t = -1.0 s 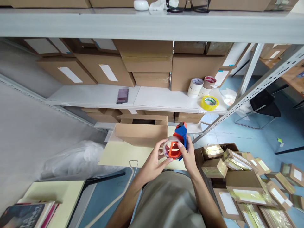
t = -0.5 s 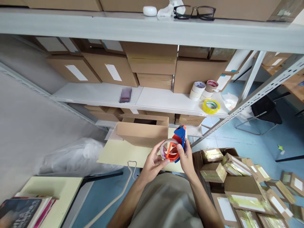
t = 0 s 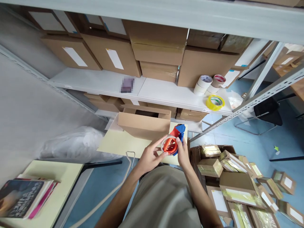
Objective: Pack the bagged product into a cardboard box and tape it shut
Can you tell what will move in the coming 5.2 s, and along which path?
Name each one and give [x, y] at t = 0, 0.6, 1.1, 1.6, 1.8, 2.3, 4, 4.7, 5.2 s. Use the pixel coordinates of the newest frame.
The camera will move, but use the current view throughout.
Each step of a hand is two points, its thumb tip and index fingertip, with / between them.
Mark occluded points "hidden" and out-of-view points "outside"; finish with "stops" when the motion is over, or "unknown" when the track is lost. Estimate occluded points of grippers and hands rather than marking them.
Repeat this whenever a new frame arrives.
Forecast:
blue and orange tape dispenser: [174, 140] [173, 141] [171, 146] [172, 134] [175, 130] [196, 126] hidden [152, 114] [141, 113]
nearly empty whitish tape roll: [169, 146] [167, 148] [162, 150] [161, 144] [164, 137] [189, 96] [208, 75] stops
yellow tape roll: [215, 103] [215, 103] [215, 103] [215, 103] [215, 103] [215, 103] [199, 110] [115, 106] [107, 106]
left hand: [168, 153]/[167, 136] [170, 155]/[166, 140] [160, 155]/[163, 143] [158, 147]/[165, 132] [166, 150]/[165, 124] [193, 106]/[184, 84] [204, 109]/[202, 112] [102, 107]/[109, 108] [85, 105]/[100, 106]
right hand: [177, 138]/[174, 136] [173, 143]/[173, 135] [168, 152]/[169, 141] [170, 138]/[170, 131] [175, 132]/[176, 126] [199, 123]/[196, 122] unknown

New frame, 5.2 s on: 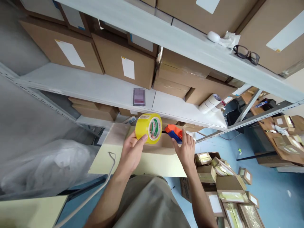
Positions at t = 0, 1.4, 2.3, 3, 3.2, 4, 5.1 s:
blue and orange tape dispenser: [174, 133] hidden [153, 158] stops
yellow tape roll: [149, 129] [170, 135] [172, 141] [172, 143] [172, 143] [174, 143] [176, 135]
left hand: [149, 134]/[150, 131] [175, 152]/[170, 141] [181, 161]/[164, 126] [178, 167]/[163, 127] [176, 166]/[163, 127] [178, 165]/[165, 127] [180, 154]/[168, 124]
right hand: [175, 138]/[182, 128] [181, 147]/[178, 138] [178, 150]/[174, 144] [174, 157]/[172, 148] [172, 157]/[171, 147] [182, 153]/[173, 148] [186, 144]/[175, 137]

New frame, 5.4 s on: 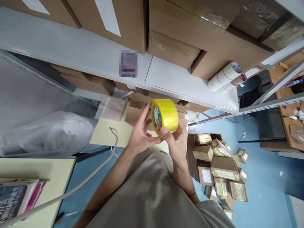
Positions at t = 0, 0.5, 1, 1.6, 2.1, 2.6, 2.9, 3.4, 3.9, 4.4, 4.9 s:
yellow tape roll: [165, 117] [163, 116] [165, 118] [164, 120] [164, 121] [164, 123] [163, 124] [165, 127] [164, 125] [163, 125] [155, 126]
left hand: [168, 140]/[152, 100] [167, 141]/[151, 100] [168, 142]/[153, 102] [168, 144]/[154, 104] [167, 142]/[154, 104] [166, 146]/[153, 106] [166, 147]/[153, 108] [168, 149]/[155, 109] [168, 151]/[149, 104] [165, 151]/[149, 105] [160, 150]/[141, 103]
right hand: [161, 127]/[163, 119] [161, 129]/[162, 119] [161, 132]/[162, 123] [160, 134]/[163, 124] [160, 133]/[163, 125] [160, 138]/[162, 128] [158, 140]/[160, 131] [161, 141]/[163, 132] [162, 140]/[161, 129] [159, 139]/[162, 123] [162, 144]/[161, 137]

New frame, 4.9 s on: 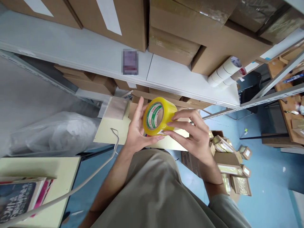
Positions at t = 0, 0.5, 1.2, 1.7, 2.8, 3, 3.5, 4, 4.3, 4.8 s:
yellow tape roll: [159, 117] [160, 118] [164, 115] [165, 114] [168, 112] [168, 113] [172, 118] [174, 119] [174, 117] [177, 123]
left hand: [165, 138]/[145, 96] [167, 140]/[147, 99] [172, 133]/[150, 97] [174, 129]/[154, 98] [170, 131]/[156, 97] [172, 133]/[156, 96] [173, 134]/[163, 102] [176, 132]/[165, 101] [176, 128]/[172, 110] [174, 126]/[175, 114]
right hand: [167, 133]/[165, 125] [174, 133]/[168, 129] [180, 127]/[174, 126] [182, 123]/[178, 123] [180, 127]/[179, 117] [181, 127]/[176, 121] [178, 137]/[171, 137] [179, 137]/[172, 139] [176, 132]/[174, 130] [182, 123]/[179, 105]

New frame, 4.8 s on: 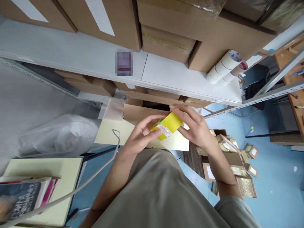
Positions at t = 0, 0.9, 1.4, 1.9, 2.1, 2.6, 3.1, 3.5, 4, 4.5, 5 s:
yellow tape roll: [167, 125] [161, 124] [156, 129] [155, 130] [157, 128] [158, 126] [160, 125] [160, 116] [158, 114] [153, 112] [153, 114]
left hand: [162, 129]/[165, 116] [152, 125]/[155, 125] [150, 128]/[155, 128] [154, 129]/[158, 129] [156, 128]/[159, 128] [156, 128]/[159, 127] [154, 128]/[157, 127] [155, 129]/[154, 127] [152, 131]/[151, 131] [152, 131]/[150, 131] [149, 130]/[148, 131]
right hand: [174, 125]/[168, 106] [175, 124]/[174, 107] [166, 137]/[156, 130] [166, 138]/[160, 133] [166, 135]/[162, 135] [169, 136]/[162, 133] [170, 134]/[168, 127] [165, 133]/[173, 115] [150, 138]/[161, 119] [157, 133]/[159, 121] [164, 124]/[165, 115]

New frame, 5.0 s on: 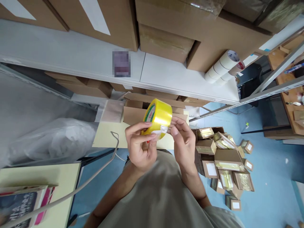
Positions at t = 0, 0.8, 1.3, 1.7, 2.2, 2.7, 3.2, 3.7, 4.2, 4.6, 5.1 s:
left hand: [155, 134]/[154, 136] [159, 140]/[159, 142] [160, 141]/[160, 145] [160, 139]/[158, 142] [163, 139]/[163, 143] [163, 139]/[163, 143] [165, 141]/[162, 145] [160, 142]/[159, 143] [164, 145]/[161, 148] [163, 141]/[165, 145] [165, 134]/[168, 140]
right hand: [170, 128]/[169, 118] [171, 130]/[166, 127] [170, 131]/[167, 132] [167, 135]/[167, 132] [173, 129]/[168, 127] [172, 129]/[170, 131] [176, 131]/[169, 128] [176, 131]/[167, 129] [170, 130]/[162, 129] [165, 136]/[179, 110] [166, 131]/[176, 108]

